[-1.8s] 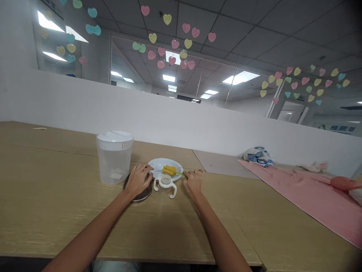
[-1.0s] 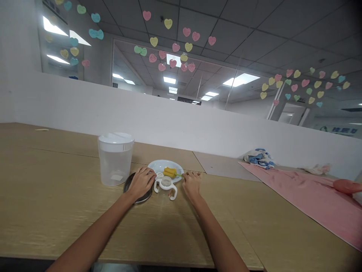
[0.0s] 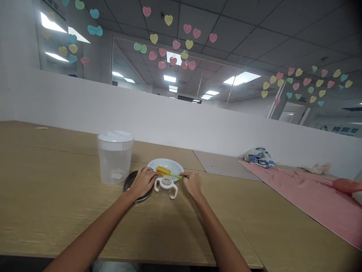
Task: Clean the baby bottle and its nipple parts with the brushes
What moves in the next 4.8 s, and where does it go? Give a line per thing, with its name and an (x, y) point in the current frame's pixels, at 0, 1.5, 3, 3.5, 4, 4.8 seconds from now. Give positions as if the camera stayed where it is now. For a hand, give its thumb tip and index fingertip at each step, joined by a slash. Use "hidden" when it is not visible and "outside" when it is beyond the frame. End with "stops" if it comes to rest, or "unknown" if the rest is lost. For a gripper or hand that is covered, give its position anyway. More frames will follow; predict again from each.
left hand: (157, 176)/(159, 177) (156, 169)/(156, 166) (144, 179)/(150, 174) (146, 182)/(150, 180) (145, 183)/(152, 180) (149, 173)/(154, 171)

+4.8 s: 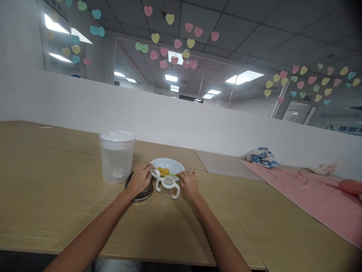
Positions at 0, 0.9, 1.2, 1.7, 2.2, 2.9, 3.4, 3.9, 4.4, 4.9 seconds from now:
yellow sponge brush with green handle: (171, 175) (177, 168) (181, 166) (180, 167) (180, 168) (180, 168) (181, 166) (178, 168) (175, 171) (173, 174)
clear baby bottle with white handles: (168, 187) (168, 187) (168, 187) (168, 187) (168, 187) (168, 187) (168, 187) (167, 184) (148, 165) (146, 168)
white collar ring with nipple: (156, 173) (151, 168) (146, 180) (148, 184) (147, 183) (146, 186) (144, 187) stops
left hand: (150, 173)/(155, 170) (150, 172)/(151, 166) (144, 182)/(148, 179) (146, 187)/(152, 178) (146, 185)/(150, 178) (146, 184)/(150, 179) (164, 186)/(165, 174) (171, 191)/(166, 175) (154, 169)/(149, 158) (151, 172)/(154, 162)
right hand: (182, 177)/(176, 176) (188, 173)/(183, 171) (192, 172)/(187, 170) stops

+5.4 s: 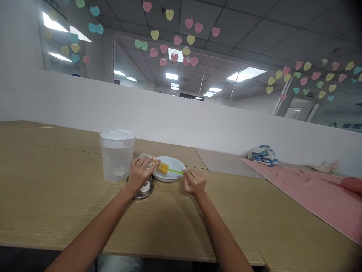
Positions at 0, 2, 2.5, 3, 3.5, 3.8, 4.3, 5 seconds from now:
yellow sponge brush with green handle: (171, 171) (183, 170) stops
clear baby bottle with white handles: (147, 162) (165, 186) stops
thin wire straw brush: hidden (173, 171) (173, 171) (175, 165) (163, 159) (162, 162) stops
clear valve with weighted straw: hidden hidden (144, 160) (157, 171) stops
right hand: (187, 175)/(183, 173) (181, 173)/(180, 171) (185, 167)/(186, 168) (192, 163)/(192, 165) (176, 151)/(173, 147) (169, 155)/(164, 152) (165, 158)/(159, 156) (168, 156)/(162, 154)

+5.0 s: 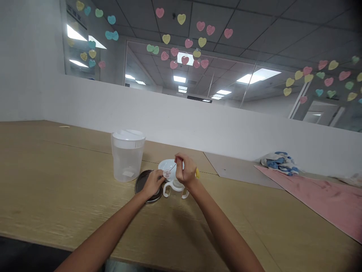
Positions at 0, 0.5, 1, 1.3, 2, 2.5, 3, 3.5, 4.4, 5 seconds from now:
right hand: (180, 159)/(174, 158) (175, 167)/(168, 167) (172, 169)/(166, 171) (173, 171)/(165, 169) (171, 170)/(162, 167) (172, 168)/(164, 168) (168, 168)/(160, 167) (164, 167)/(160, 169) (166, 168)/(164, 170) (165, 171)/(164, 175)

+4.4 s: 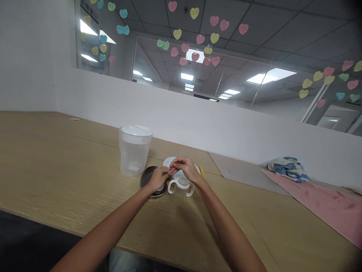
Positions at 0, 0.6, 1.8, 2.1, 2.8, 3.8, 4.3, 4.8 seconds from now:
thin wire straw brush: hidden hidden hidden hidden hidden (175, 164) (181, 158) hidden
right hand: (173, 165)/(171, 168) (172, 169)/(171, 172) (171, 169)/(169, 163) (171, 172)/(171, 164) (172, 170)/(170, 173) (178, 155)/(175, 157) (197, 141)/(196, 142) unknown

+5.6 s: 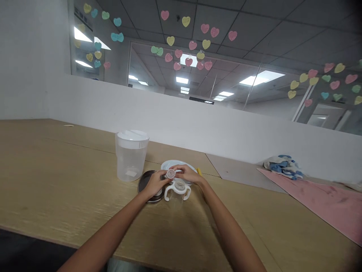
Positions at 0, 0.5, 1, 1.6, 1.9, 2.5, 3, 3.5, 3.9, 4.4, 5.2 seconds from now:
white collar ring with nipple: (158, 193) (158, 193) (158, 193) (157, 190) (158, 192) (161, 178) (169, 166) (171, 165) (172, 163) (183, 167) (180, 183)
clear valve with weighted straw: (170, 174) (177, 169) (179, 180) (182, 160) (179, 167) (178, 182) (178, 183) (178, 183) (178, 183) (178, 183) hidden
left hand: (172, 178)/(173, 175) (156, 171)/(161, 167) (154, 175)/(159, 174) (155, 177)/(161, 175) (159, 179)/(162, 183) (157, 173)/(160, 175) (163, 168)/(165, 165) (162, 166)/(164, 166) (163, 166)/(164, 165) (179, 194)/(176, 168) (180, 193)/(180, 182)
right hand: (173, 175)/(172, 175) (179, 172)/(176, 172) (182, 182)/(178, 182) (184, 156)/(183, 152) (179, 167)/(177, 161) (179, 182)/(176, 177) (166, 174)/(164, 162) (169, 173)/(166, 161) (168, 169)/(168, 157) (182, 174)/(177, 164) (177, 178)/(184, 177)

